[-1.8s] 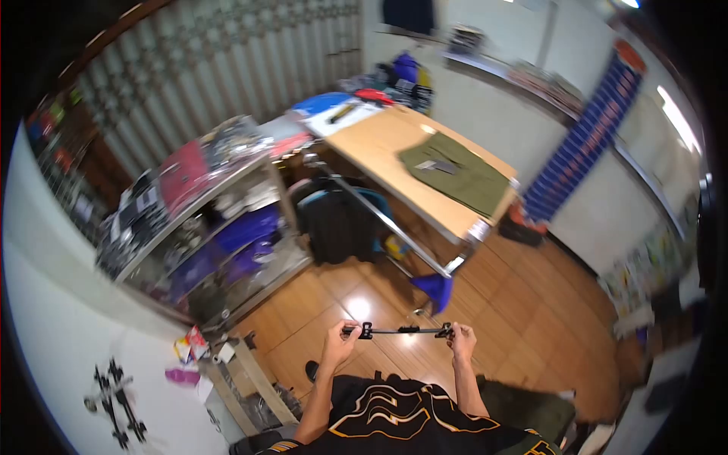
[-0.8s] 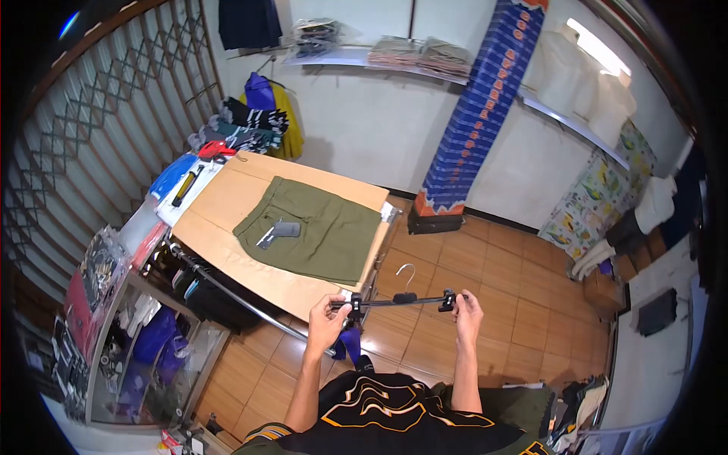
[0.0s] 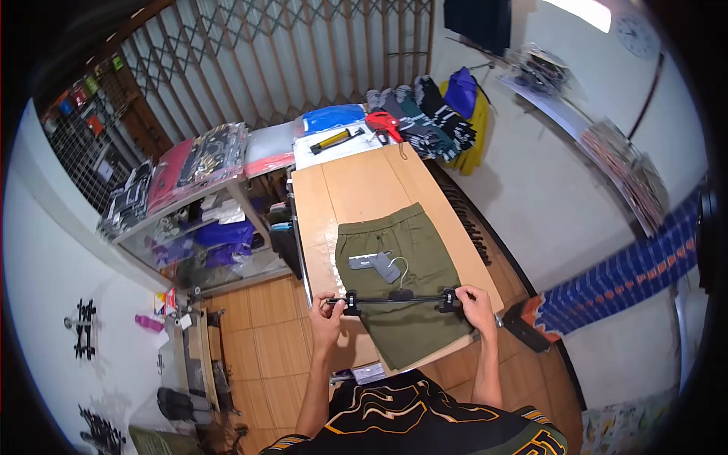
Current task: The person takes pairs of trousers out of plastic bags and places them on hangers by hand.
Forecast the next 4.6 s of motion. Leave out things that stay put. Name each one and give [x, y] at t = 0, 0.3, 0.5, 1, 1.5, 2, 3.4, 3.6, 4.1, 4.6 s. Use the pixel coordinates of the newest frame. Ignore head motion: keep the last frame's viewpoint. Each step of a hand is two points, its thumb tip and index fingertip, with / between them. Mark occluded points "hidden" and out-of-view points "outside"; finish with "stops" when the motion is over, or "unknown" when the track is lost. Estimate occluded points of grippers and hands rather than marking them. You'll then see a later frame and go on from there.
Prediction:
black clip hanger: [400, 298] [410, 277] [415, 255] [417, 193] [401, 180] [375, 179] [376, 212] [376, 213] [379, 209] [385, 205]
left hand: [341, 302]/[333, 295] [354, 282]/[345, 275] [359, 265]/[345, 258] [414, 219]/[398, 207] [420, 221]/[405, 208] [420, 221]/[406, 209] [369, 229]/[352, 222] [351, 238]/[328, 234] [353, 228]/[339, 232] [346, 228]/[342, 230]
right hand: [459, 291]/[457, 288] [457, 268]/[456, 266] [460, 247]/[460, 249] [457, 208]/[453, 210] [439, 194]/[436, 194] [412, 189]/[408, 190] [394, 198]/[393, 191] [359, 209]/[356, 200] [338, 209]/[340, 210] [343, 199]/[343, 200]

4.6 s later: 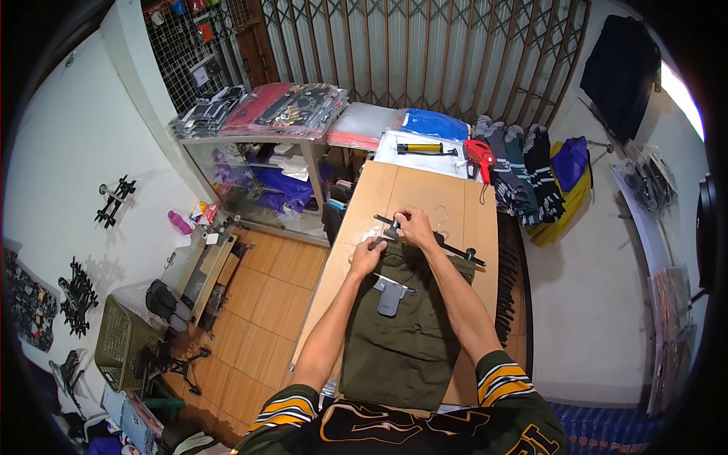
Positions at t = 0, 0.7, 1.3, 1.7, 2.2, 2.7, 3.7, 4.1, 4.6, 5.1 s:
black clip hanger: [435, 241] [435, 250] [434, 252] [433, 295] [409, 446] outside hidden hidden hidden hidden
olive green shorts: [407, 324] [403, 328] [404, 329] [393, 366] [373, 448] outside hidden hidden hidden hidden
left hand: [386, 243]/[382, 243] [380, 239]/[379, 240] [384, 245]/[380, 238] [372, 285]/[370, 274] [341, 406]/[351, 399] outside unknown
right hand: [397, 214]/[397, 214] [395, 228]/[396, 227] [469, 272]/[490, 269] [474, 323]/[482, 311] outside outside unknown

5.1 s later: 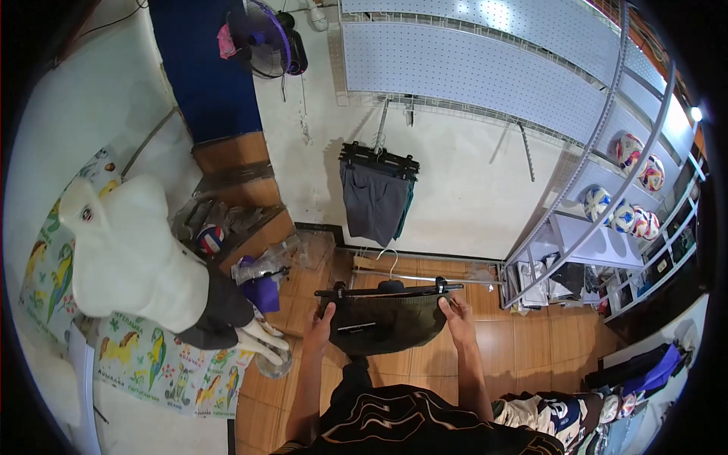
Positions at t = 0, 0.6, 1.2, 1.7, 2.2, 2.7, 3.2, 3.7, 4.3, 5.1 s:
black clip hanger: [390, 290] [378, 193] [374, 185] [375, 176] [375, 176] [375, 176] hidden hidden hidden hidden
olive green shorts: [387, 323] [373, 225] [370, 211] [372, 207] [372, 207] [372, 207] hidden hidden hidden hidden
left hand: [332, 303]/[334, 300] [336, 194]/[337, 199] [339, 183]/[337, 189] [336, 286]/[330, 300] [331, 315]/[333, 322] [305, 380]/[310, 383] outside outside outside outside
right hand: [442, 300]/[439, 293] [414, 202]/[415, 206] [401, 191]/[405, 195] [421, 288]/[421, 293] [415, 291]/[411, 296] [348, 301]/[350, 301] [307, 365]/[311, 362] [261, 444]/[264, 442] outside outside

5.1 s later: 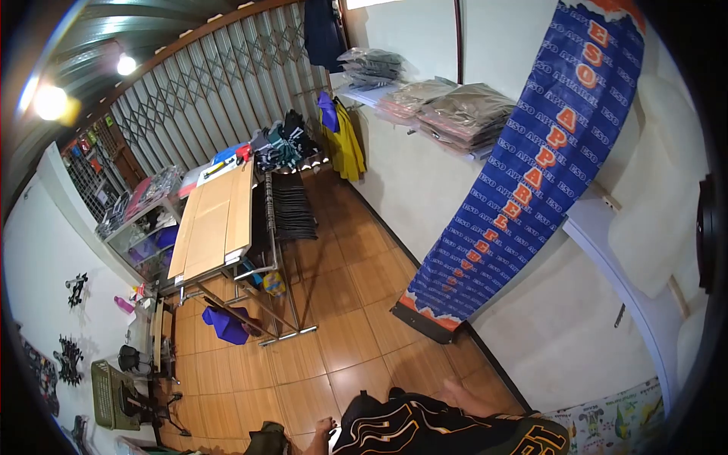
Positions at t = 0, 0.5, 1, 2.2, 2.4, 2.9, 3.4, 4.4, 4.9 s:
folded khaki shorts: [469, 111] [469, 111] [469, 111] [474, 103] [472, 104] [458, 106] [381, 127] [210, 254] [206, 235]
clear plastic bag: [466, 114] [466, 114] [466, 114] [471, 108] [469, 109] [456, 110] [382, 131] [212, 258] [209, 239]
left hand: [332, 417]/[334, 417] [315, 299]/[316, 300] [374, 178]/[376, 175] [449, 93]/[443, 95] [449, 99]/[444, 103] [436, 101]/[441, 97] [355, 136]/[358, 129] [197, 273]/[195, 273] [195, 251]/[189, 252]
right hand: [442, 381]/[442, 383] [414, 284]/[414, 284] [447, 199]/[451, 199] [491, 117]/[497, 116] [488, 116]/[496, 113] [476, 121]/[481, 111] [408, 150]/[408, 136] [231, 252]/[230, 243] [227, 236]/[227, 227]

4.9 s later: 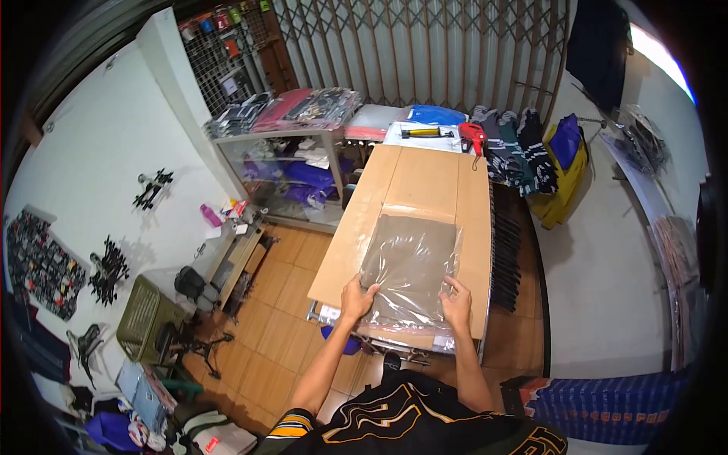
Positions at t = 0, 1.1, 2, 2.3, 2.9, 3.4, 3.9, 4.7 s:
folded khaki shorts: [409, 271] [409, 224] [411, 230] [412, 230] [414, 230] stops
clear plastic bag: [409, 278] [408, 230] [411, 235] stops
left hand: [378, 286]/[364, 275] [379, 259]/[363, 235] [422, 292]/[426, 280] [427, 286]/[433, 276] [428, 286]/[433, 279] [432, 283]/[432, 281] [424, 278]/[427, 274] [391, 277]/[393, 271]
right hand: [443, 293]/[448, 277] [440, 288]/[457, 281] [438, 290]/[436, 289] [438, 288]/[436, 287] [435, 289]/[433, 290] [437, 289]/[434, 292] [433, 290]/[437, 293] [426, 290]/[443, 286]

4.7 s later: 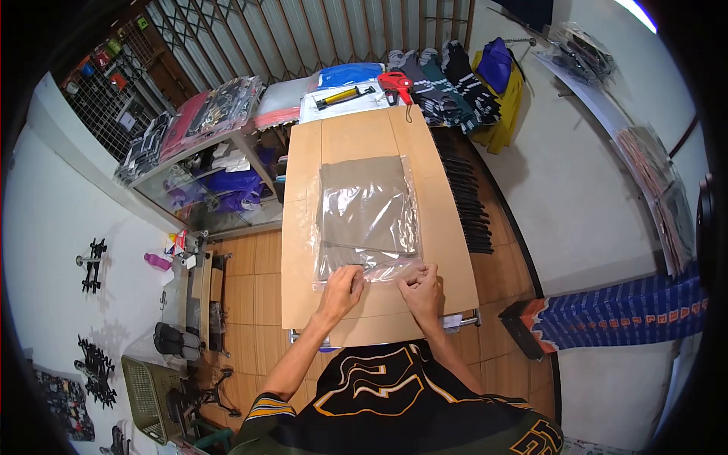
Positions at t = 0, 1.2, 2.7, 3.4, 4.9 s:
folded khaki shorts: [367, 214] [365, 213] [371, 254] [370, 267] [366, 265]
clear plastic bag: [367, 221] [365, 222] [370, 227] [369, 228] [263, 117]
left hand: [361, 278]/[360, 272] [316, 259]/[317, 253] [356, 183]/[334, 173] [321, 168]/[317, 173] [190, 70]/[204, 73]
right hand: [403, 279]/[420, 269] [408, 277]/[419, 271] [369, 290]/[368, 284] [366, 317]/[362, 297] [363, 314]/[362, 289]

